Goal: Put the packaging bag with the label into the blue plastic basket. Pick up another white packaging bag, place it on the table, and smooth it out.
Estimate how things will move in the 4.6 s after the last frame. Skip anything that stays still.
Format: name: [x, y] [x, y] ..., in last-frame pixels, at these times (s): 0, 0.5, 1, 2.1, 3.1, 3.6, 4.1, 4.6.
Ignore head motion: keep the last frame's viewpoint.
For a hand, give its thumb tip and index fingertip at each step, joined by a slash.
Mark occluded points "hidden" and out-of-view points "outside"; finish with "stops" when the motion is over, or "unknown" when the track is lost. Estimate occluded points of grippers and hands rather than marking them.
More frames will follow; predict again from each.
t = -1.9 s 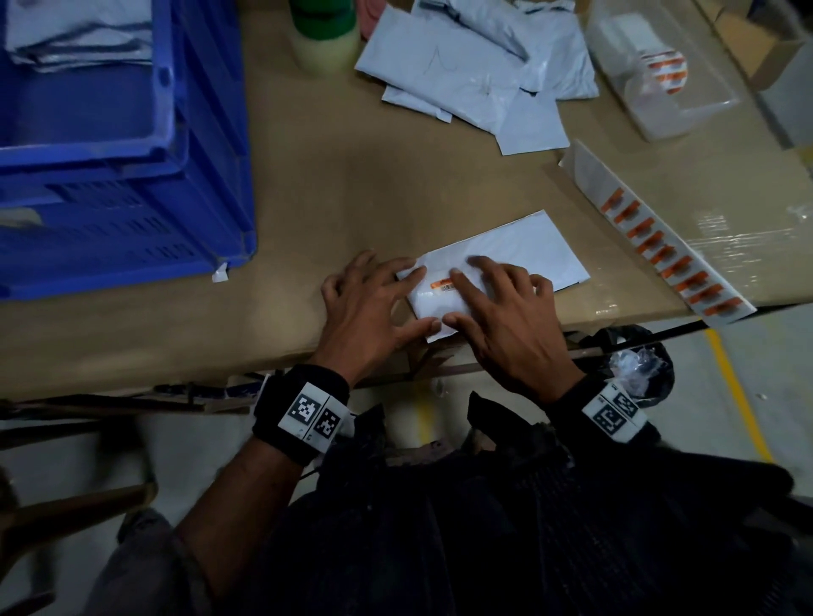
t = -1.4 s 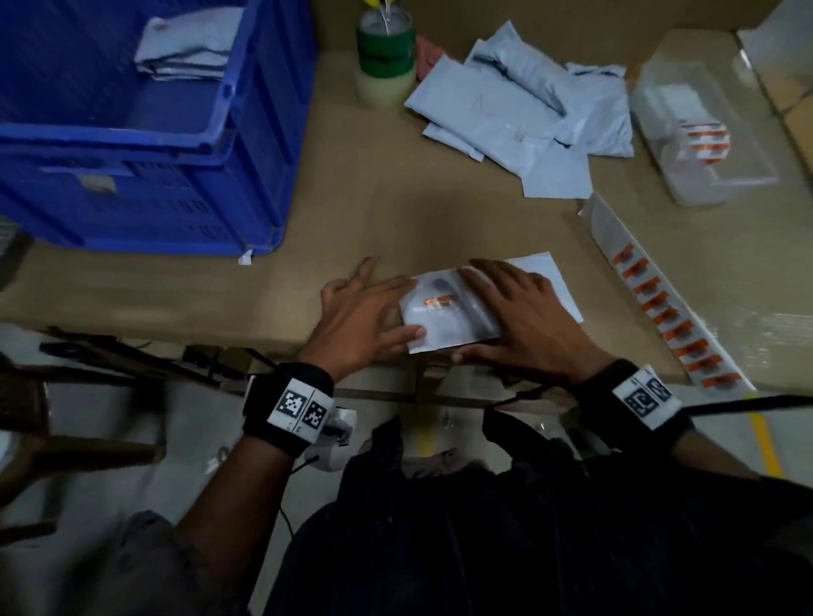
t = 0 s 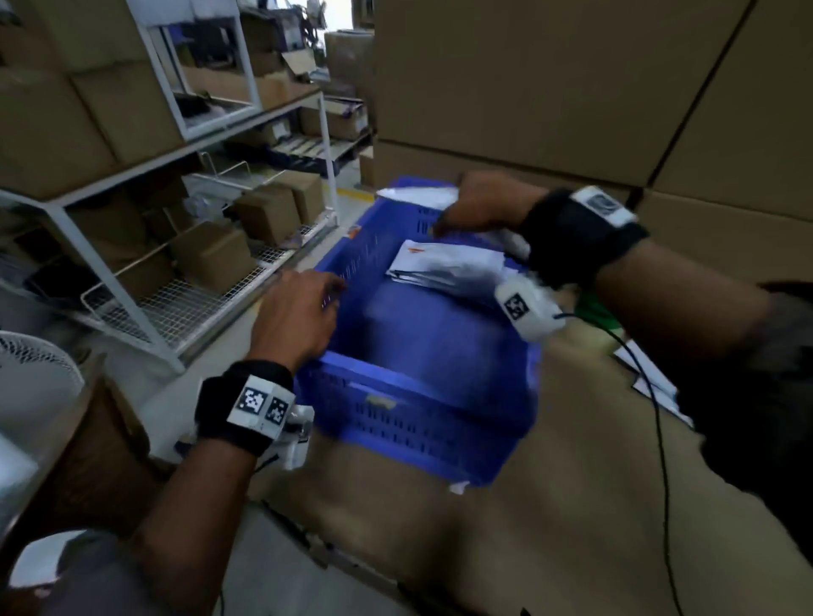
white packaging bag: [447, 203] [415, 302] [414, 304] [434, 313] stops
white packaging bag: [650, 368] [650, 368] [650, 368] [650, 368] [664, 366] [723, 338] outside outside
left hand: [336, 302]/[347, 288] [334, 285]/[341, 280] [334, 287]/[341, 284] [435, 364]/[422, 342] outside/[635, 508] outside/[635, 510] [591, 559]/[595, 525] outside
right hand: [436, 234]/[458, 219] [406, 324]/[419, 280] [420, 320]/[419, 297] [563, 420]/[555, 374] [685, 415]/[718, 361] [784, 382]/[785, 359] outside outside

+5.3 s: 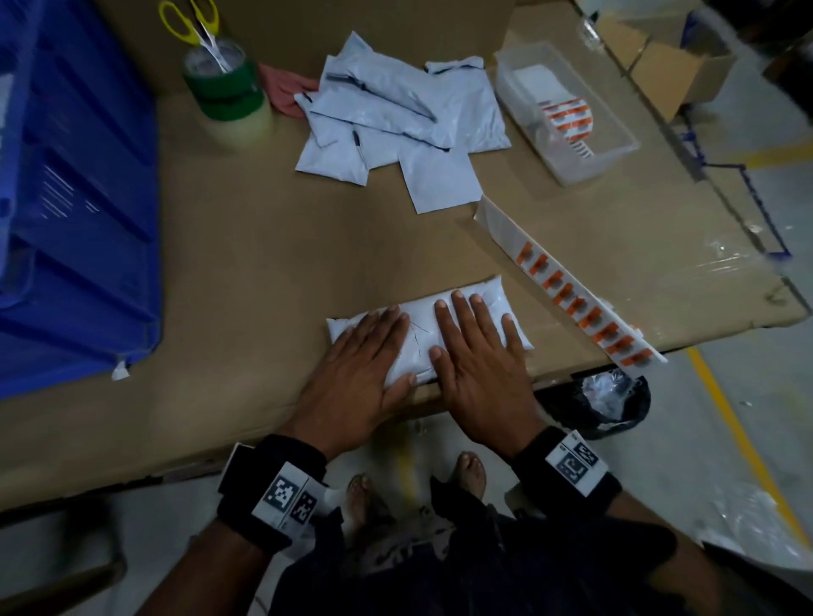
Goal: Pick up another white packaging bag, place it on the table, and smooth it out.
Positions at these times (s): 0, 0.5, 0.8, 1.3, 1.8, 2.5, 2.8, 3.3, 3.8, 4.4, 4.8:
white packaging bag: [428, 335] [430, 332] [426, 339] [425, 340] [416, 345] [403, 351] [398, 353] [390, 356] [401, 347] [408, 348] [415, 347]
left hand: [410, 374]/[397, 321] [406, 364]/[400, 316] [403, 371]/[378, 316] [405, 361]/[382, 310] [393, 379]/[354, 319] [369, 374]/[352, 317] [369, 386]/[348, 320] [369, 390]/[345, 321] [370, 381]/[359, 328] stops
right hand: [444, 349]/[449, 304] [442, 347]/[447, 304] [464, 343]/[475, 298] [433, 343]/[436, 302] [443, 347]/[464, 291] [445, 337]/[454, 295] [424, 350]/[439, 303] [406, 356]/[416, 310] [400, 362]/[401, 317] [435, 328]/[453, 283] [422, 343]/[432, 294]

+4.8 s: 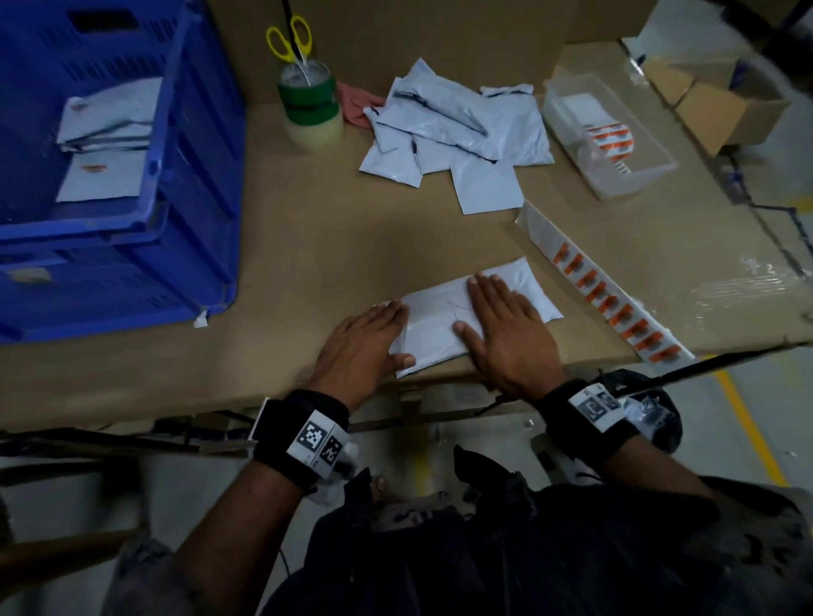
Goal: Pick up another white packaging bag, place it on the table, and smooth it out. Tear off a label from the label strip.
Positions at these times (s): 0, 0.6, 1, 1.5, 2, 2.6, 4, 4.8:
strip of orange labels: [602, 291] [596, 278] [606, 259] [679, 214] [660, 105] [585, 119] [607, 142] [605, 155]
small orange barcode label: [561, 253] [562, 256] [579, 241] [597, 198] [582, 140] [553, 139] [572, 146] [591, 154]
left hand: [411, 354]/[405, 300] [448, 294]/[444, 277] [531, 236]/[535, 235] [622, 156]/[607, 156] [610, 95]/[602, 118] [569, 87]/[577, 102] [600, 74]/[587, 103] [642, 107]/[618, 112]
right hand: [461, 322]/[473, 282] [598, 274]/[599, 268] [622, 266]/[619, 251] [683, 186]/[671, 151] [638, 137]/[638, 120] [603, 154]/[605, 139] [628, 166]/[630, 154] [645, 159]/[649, 159]

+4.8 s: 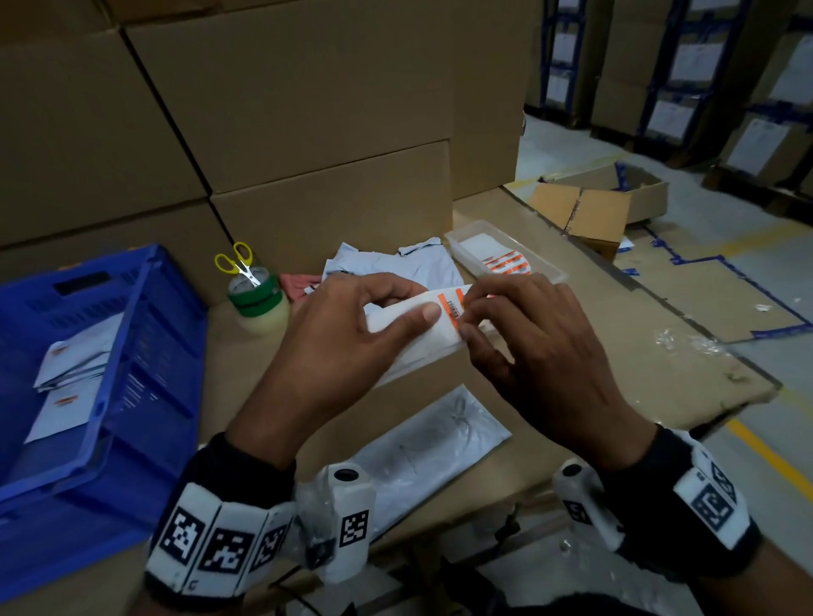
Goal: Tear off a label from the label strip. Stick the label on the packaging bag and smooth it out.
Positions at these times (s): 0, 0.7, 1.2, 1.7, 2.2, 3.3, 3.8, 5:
strip of orange labels: [457, 315] [515, 322] [513, 357] [536, 317] [506, 334] stops
small orange barcode label: [451, 314] [483, 331] [596, 290] [619, 314] [529, 359] [411, 469] [417, 466] [410, 464]
left hand: [435, 304]/[432, 302] [478, 358]/[460, 319] [483, 357]/[476, 317] [512, 314]/[502, 306] [410, 371]/[406, 358] [370, 491]/[376, 476] [416, 474]/[400, 462] [394, 456]/[395, 461]
right hand: [468, 326]/[474, 322] [503, 339]/[505, 345] [608, 287]/[600, 303] [631, 315]/[619, 318] [547, 362]/[537, 361] [434, 474]/[419, 461] [431, 466]/[425, 457] [420, 458]/[433, 465]

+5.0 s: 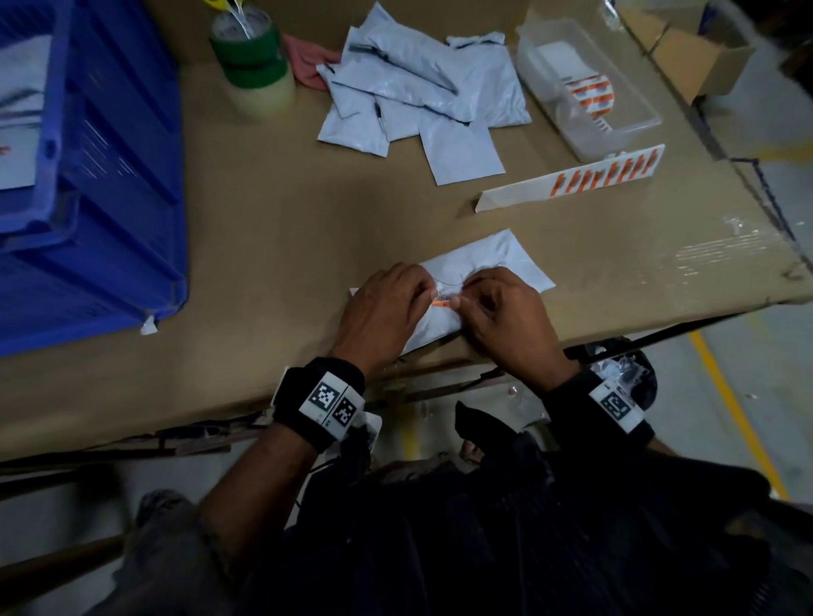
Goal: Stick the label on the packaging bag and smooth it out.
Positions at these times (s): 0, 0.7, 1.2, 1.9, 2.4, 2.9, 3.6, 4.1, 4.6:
white packaging bag: [455, 292] [456, 287] [445, 308] [445, 308] [442, 297] [451, 294] stops
small orange barcode label: [442, 301] [447, 292] [449, 265] [439, 262] [444, 277] [404, 295] [384, 295] [405, 306] [404, 308]
left hand: [427, 290]/[427, 296] [431, 283]/[428, 291] [433, 261]/[431, 271] [425, 269]/[428, 277] [392, 320]/[390, 294] [388, 339]/[372, 291] [393, 339]/[371, 291] [392, 340]/[372, 290] [386, 346]/[395, 312]
right hand: [454, 297]/[465, 307] [464, 290]/[471, 298] [464, 266]/[468, 253] [456, 248]/[449, 260] [450, 267]/[442, 270] [412, 288]/[409, 289] [389, 307]/[394, 297] [429, 286]/[422, 280] [431, 340]/[419, 308]

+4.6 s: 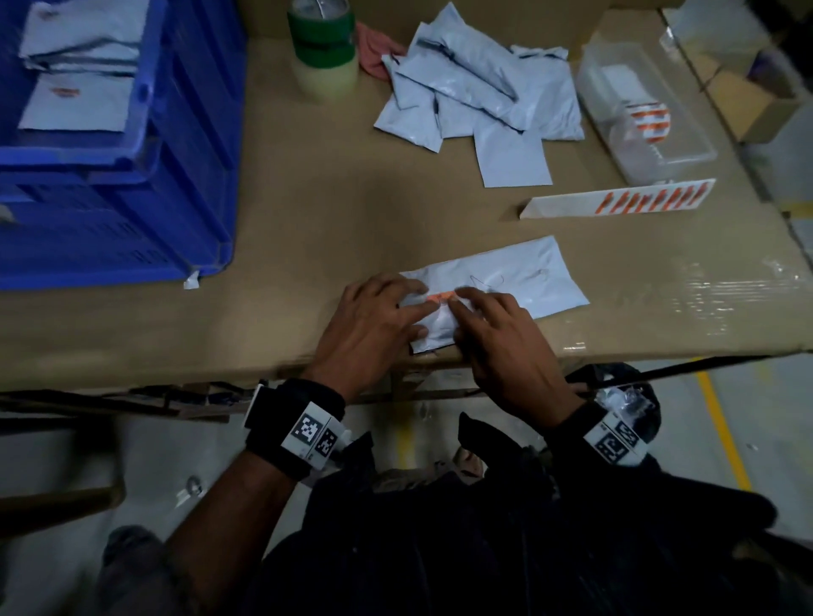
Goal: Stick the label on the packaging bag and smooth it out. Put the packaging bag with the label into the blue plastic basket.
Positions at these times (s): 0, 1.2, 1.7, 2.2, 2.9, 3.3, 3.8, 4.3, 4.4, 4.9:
white packaging bag: [489, 292] [491, 289] [490, 289] [492, 290] [491, 290] [491, 289] [489, 293] [487, 310] [491, 319] [387, 235]
small orange barcode label: [441, 300] [435, 299] [437, 300] [443, 295] [437, 298] [439, 298] [434, 300] [438, 312] [442, 319] [337, 233]
left hand: [419, 334]/[432, 302] [430, 334]/[410, 281] [428, 336]/[410, 282] [445, 314]/[431, 269] [439, 327]/[414, 267] [437, 332]/[414, 267] [436, 339]/[411, 269] [408, 306]/[389, 270] [384, 294]/[369, 257] [200, 212]/[186, 173]
right hand: [465, 335]/[456, 302] [453, 334]/[438, 299] [454, 324]/[454, 295] [467, 302]/[474, 263] [467, 333]/[451, 293] [462, 315]/[459, 288] [450, 327]/[444, 298] [466, 370]/[463, 276] [480, 390]/[471, 298] [427, 283]/[385, 215]

